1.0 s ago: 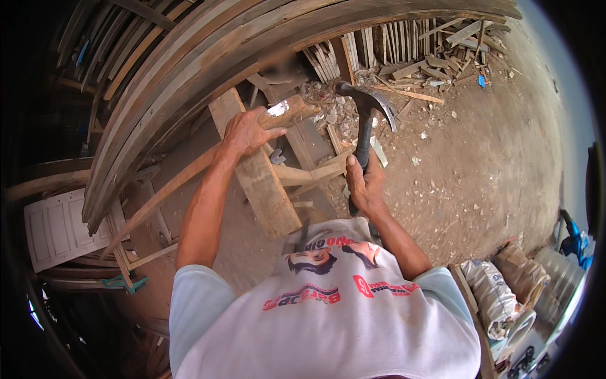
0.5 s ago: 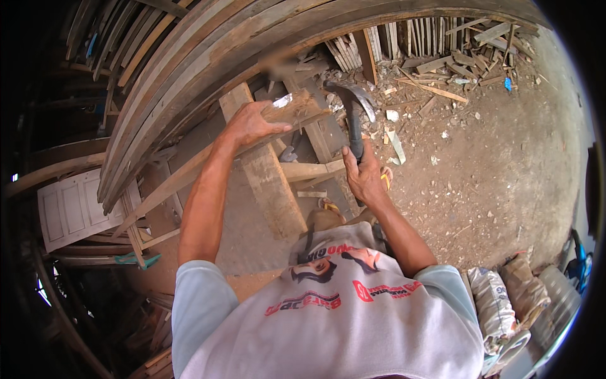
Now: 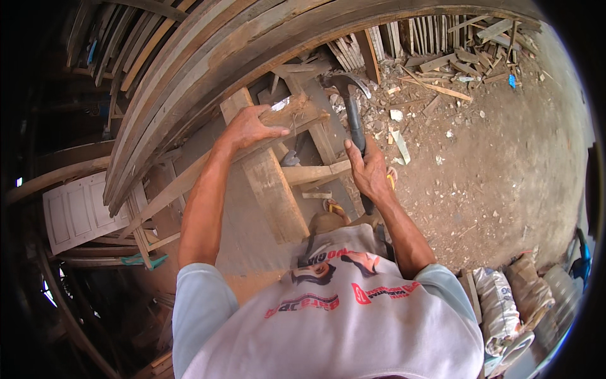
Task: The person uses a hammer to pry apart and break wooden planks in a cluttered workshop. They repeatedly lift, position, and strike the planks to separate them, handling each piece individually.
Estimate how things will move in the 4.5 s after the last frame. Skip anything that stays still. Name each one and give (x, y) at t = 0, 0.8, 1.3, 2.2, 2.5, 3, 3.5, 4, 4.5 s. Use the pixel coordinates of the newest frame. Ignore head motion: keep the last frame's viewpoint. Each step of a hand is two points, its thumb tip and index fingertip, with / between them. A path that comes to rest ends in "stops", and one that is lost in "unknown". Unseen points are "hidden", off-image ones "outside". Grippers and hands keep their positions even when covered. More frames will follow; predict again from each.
claw hammer with black handle: (357, 135) (363, 133) (372, 164) (393, 115) (380, 120) (382, 124) (382, 118) (389, 98) (386, 123)
long wooden plank with notched end: (208, 161) (207, 163) (215, 153) (223, 151) stops
right hand: (350, 145)/(358, 149) (356, 142)/(364, 147) (363, 171)/(371, 173) (370, 131)/(375, 137) (372, 129)/(377, 135) (373, 130)/(379, 141) (374, 121)/(381, 136) (380, 105)/(387, 117) (375, 124)/(384, 138)

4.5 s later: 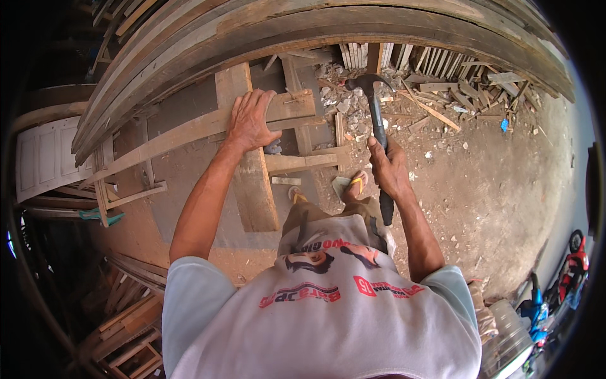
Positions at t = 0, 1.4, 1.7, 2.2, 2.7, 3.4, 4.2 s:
claw hammer with black handle: (380, 138) (347, 158) (383, 159) (371, 155) (376, 102) (485, 21) (375, 108)
left hand: (276, 132)/(273, 94) (276, 133)/(273, 94) (275, 131)/(272, 93) (274, 129)/(269, 92) (277, 126)/(270, 89) (284, 124)/(272, 88) (288, 123)/(277, 85)
right hand: (370, 137)/(373, 152) (359, 142)/(348, 160) (398, 141)/(382, 152) (377, 139)/(365, 154) (357, 122)/(365, 124) (412, 45)/(383, 40) (355, 110)/(376, 118)

